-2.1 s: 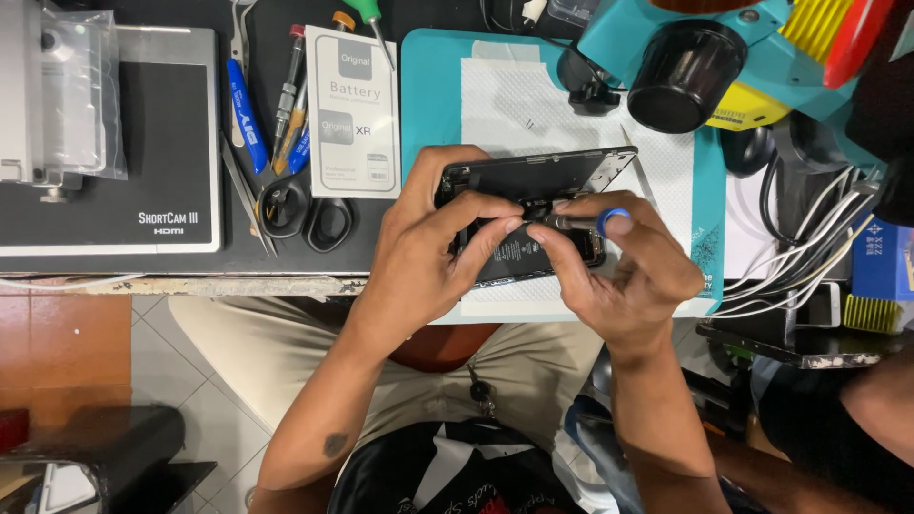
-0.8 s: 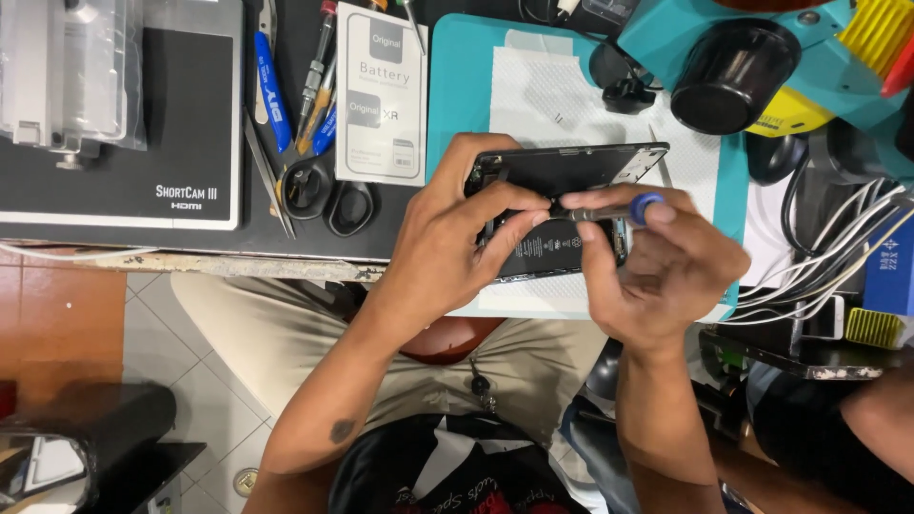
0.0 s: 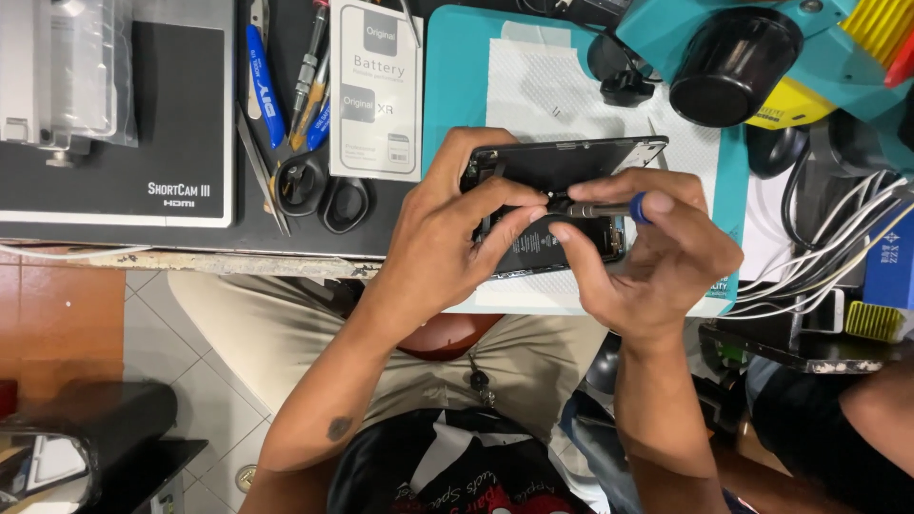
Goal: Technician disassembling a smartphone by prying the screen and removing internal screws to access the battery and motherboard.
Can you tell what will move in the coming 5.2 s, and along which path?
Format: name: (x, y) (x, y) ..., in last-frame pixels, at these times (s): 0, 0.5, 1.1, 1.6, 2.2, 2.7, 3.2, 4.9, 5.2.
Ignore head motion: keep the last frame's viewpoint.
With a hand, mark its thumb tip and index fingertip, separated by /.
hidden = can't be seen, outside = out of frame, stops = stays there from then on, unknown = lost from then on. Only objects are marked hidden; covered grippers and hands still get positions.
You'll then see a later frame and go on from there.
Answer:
opened smartphone: (554, 211) (555, 211) (560, 217) (562, 227) (570, 239) (568, 242) (552, 246) (534, 253) (550, 243)
blue-capped precision screwdriver: (607, 210) (642, 224) (660, 232) (652, 260) (644, 259) (644, 256) (684, 290) (406, 66) (406, 66)
translucent squeeze bottle: hidden hidden hidden hidden hidden hidden hidden outside (766, 294)
left hand: (536, 209)/(537, 200) (537, 211)/(545, 197) (545, 222)/(555, 204) (525, 316)/(532, 287) (533, 87)/(513, 105) (522, 90)/(524, 91) (527, 266)/(548, 237) (535, 246)/(544, 214) (531, 201)/(554, 188)
right hand: (559, 219)/(660, 202) (608, 218)/(694, 235) (622, 225)/(750, 234) (621, 244)/(726, 272) (615, 245)/(723, 276) (617, 243)/(723, 278) (640, 284)/(760, 316) (363, 48)/(419, 15) (707, 324)/(856, 280)

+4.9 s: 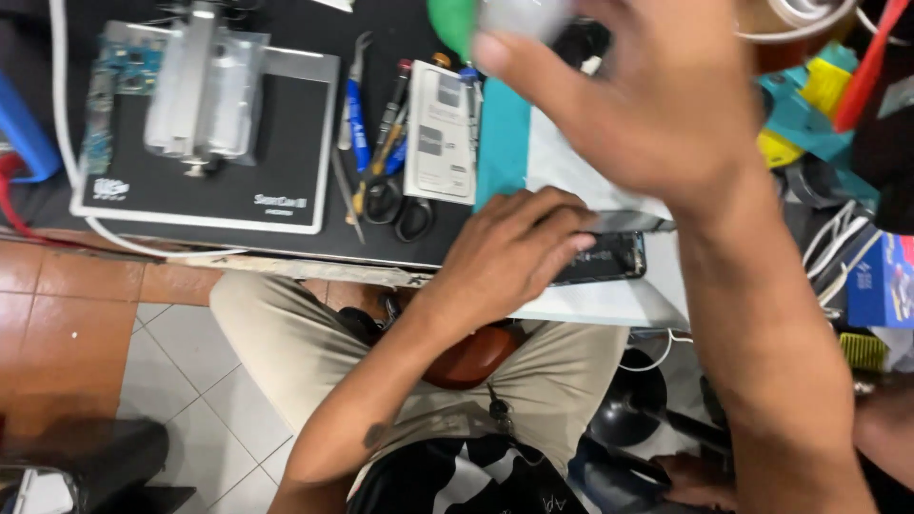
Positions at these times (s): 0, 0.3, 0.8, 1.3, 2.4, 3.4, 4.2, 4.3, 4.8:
opened smartphone: (586, 250) (600, 240) (607, 240) (605, 242) (605, 245) (591, 241) stops
translucent squeeze bottle: (521, 20) (772, 279) (696, 304) (687, 307) (701, 323) (610, 332) (606, 344) stops
left hand: (588, 242)/(592, 220) (583, 208)/(605, 196) (586, 281)/(591, 218) (583, 286)/(590, 218) (582, 284)/(587, 218) (546, 283)/(584, 222) (548, 294)/(598, 228) stops
right hand: (536, 76)/(559, 62) (728, 306)/(839, 262) (671, 304)/(705, 286) (663, 304)/(694, 285) (683, 318)/(704, 295) (590, 332)/(611, 307) (591, 341)/(604, 316) stops

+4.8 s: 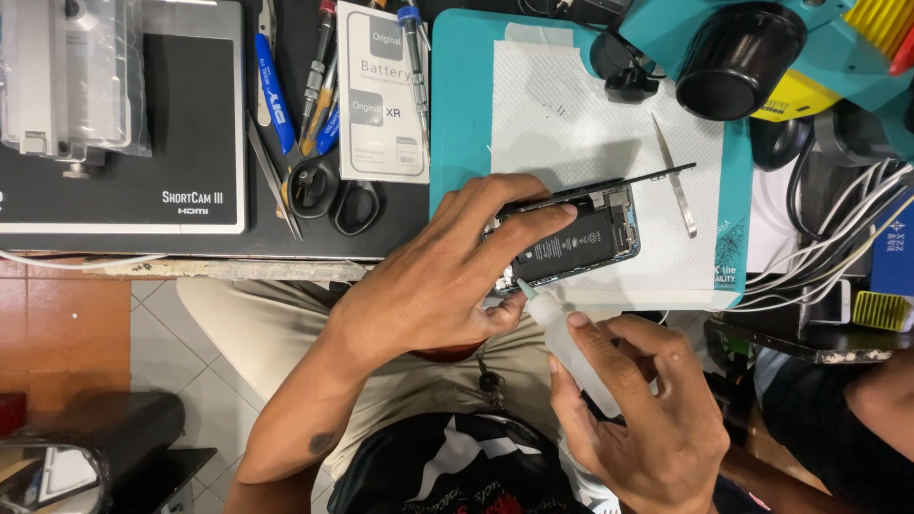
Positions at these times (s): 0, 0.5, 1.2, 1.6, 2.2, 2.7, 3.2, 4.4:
opened smartphone: (563, 236) (563, 239) (554, 249) (559, 246) (572, 244) (583, 233) (601, 230) (620, 289)
translucent squeeze bottle: (580, 357) (693, 329) outside outside stops
flat metal pry tool: (674, 176) (674, 176) (674, 176) (674, 176) (674, 176) (680, 174) (674, 168) (798, 389)
left hand: (515, 293)/(563, 217) (515, 279)/(549, 241) (513, 290)/(550, 245) (512, 287)/(549, 240) (524, 287)/(555, 238) (549, 267)/(562, 219) (553, 257)/(590, 209) (616, 334)/(609, 223)
right hand: (560, 351)/(576, 324) (656, 346)/(767, 288) outside (586, 187)/(649, 184) outside (714, 224)/(716, 194) (714, 212)/(715, 169) (779, 378)/(803, 382)

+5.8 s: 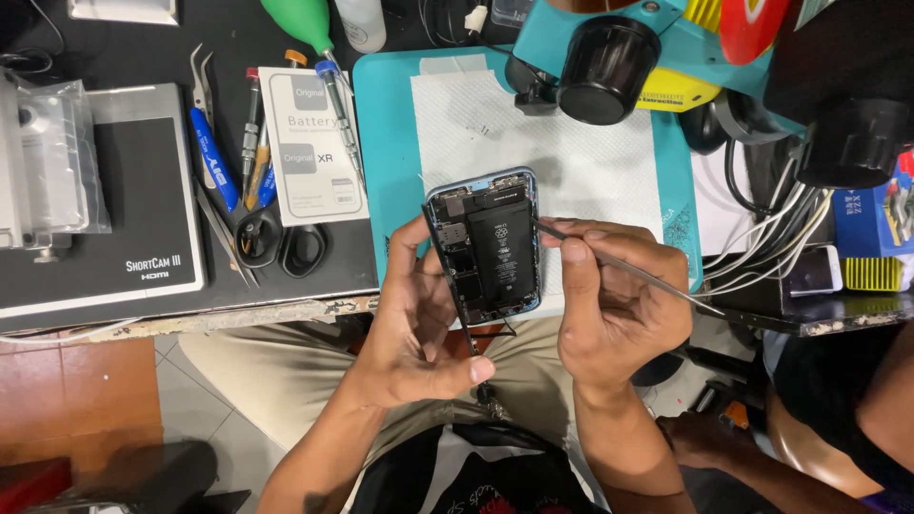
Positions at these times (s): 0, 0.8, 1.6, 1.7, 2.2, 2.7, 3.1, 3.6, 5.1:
opened smartphone: (486, 250) (492, 256) (493, 258) (492, 258) (469, 235) (456, 234) (452, 234) (457, 237) (479, 254)
flat metal pry tool: (631, 268) (644, 254) (630, 237) (627, 233) (627, 293) (605, 312) (601, 289) (604, 274) (607, 259)
left hand: (488, 362)/(456, 214) (482, 350)/(431, 177) (475, 347)/(431, 175) (471, 352)/(433, 178) (466, 328)/(400, 169) (455, 323)/(381, 165) (455, 330)/(380, 171) (453, 331)/(388, 167) (454, 335)/(427, 171)
right hand: (573, 236)/(594, 243) (582, 236)/(601, 237) (579, 237)/(597, 236) (580, 237)/(595, 234) (574, 270)/(592, 265) (545, 280)/(561, 282) (548, 276)/(559, 273) (549, 273)/(562, 265) (551, 270)/(567, 257)

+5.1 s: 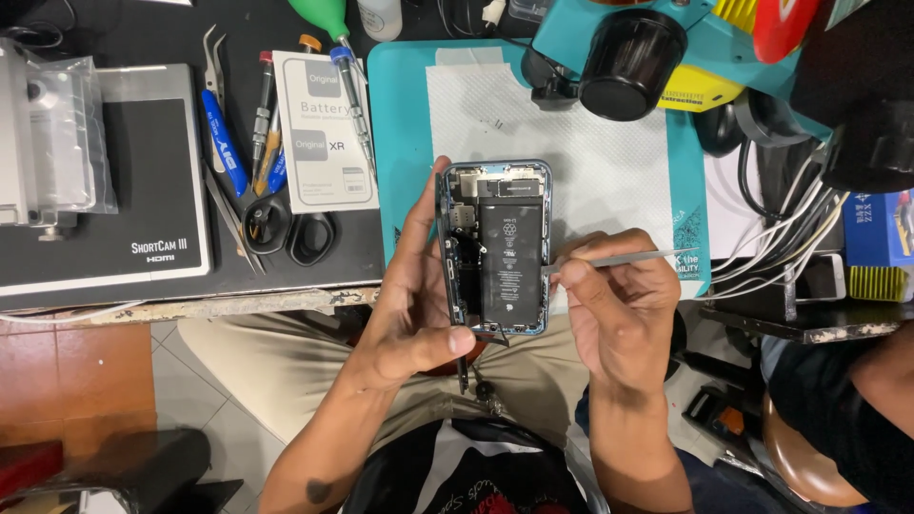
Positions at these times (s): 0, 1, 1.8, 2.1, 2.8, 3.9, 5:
opened smartphone: (496, 250) (490, 262) (487, 245) (471, 258) (468, 250) (467, 252) (485, 255)
flat metal pry tool: (621, 260) (598, 218) (565, 230) stops
left hand: (470, 331)/(444, 164) (481, 288)/(485, 170) (525, 236)/(514, 186) (517, 228)/(494, 228) (514, 219)/(495, 229) (509, 217)/(478, 244) (516, 250)/(508, 206)
right hand: (564, 269)/(581, 257) (602, 241)/(628, 207) (509, 242)/(529, 254) (492, 244)/(508, 244) (489, 229)/(497, 236) (527, 222)/(537, 228) (560, 261)/(578, 276)

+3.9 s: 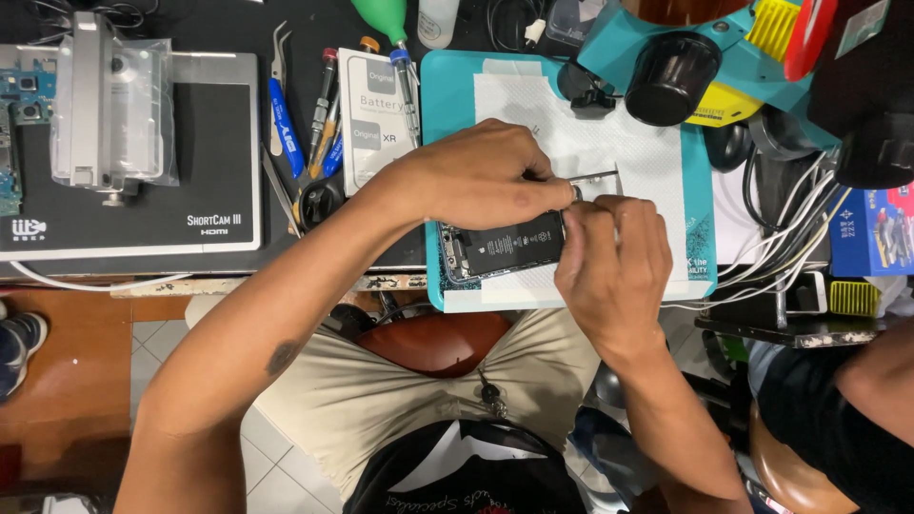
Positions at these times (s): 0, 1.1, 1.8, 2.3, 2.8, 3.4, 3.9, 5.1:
opened smartphone: (517, 236) (531, 240) (543, 235) (527, 240) (546, 230) (531, 232) (551, 192) (540, 190)
flat metal pry tool: (618, 178) (618, 178) (618, 178) (618, 178) (638, 212) (726, 239) (725, 237) (628, 202)
small metal bracket: hidden (618, 232) (502, 137) (506, 125) (506, 125) (506, 125) hidden hidden
left hand: (567, 200)/(527, 229) (565, 233)/(551, 198) (554, 268)/(549, 201) (568, 198)/(561, 159) (497, 204)/(509, 190) (503, 287)/(506, 201) (514, 244)/(540, 140) (513, 258)/(517, 238)
right hand: (574, 210)/(580, 217) (624, 232)/(639, 247) (529, 109)/(522, 99) (613, 268)/(616, 239) (638, 254)/(641, 211) (666, 242)/(673, 239) (672, 237)/(667, 233) (581, 229)/(571, 222)

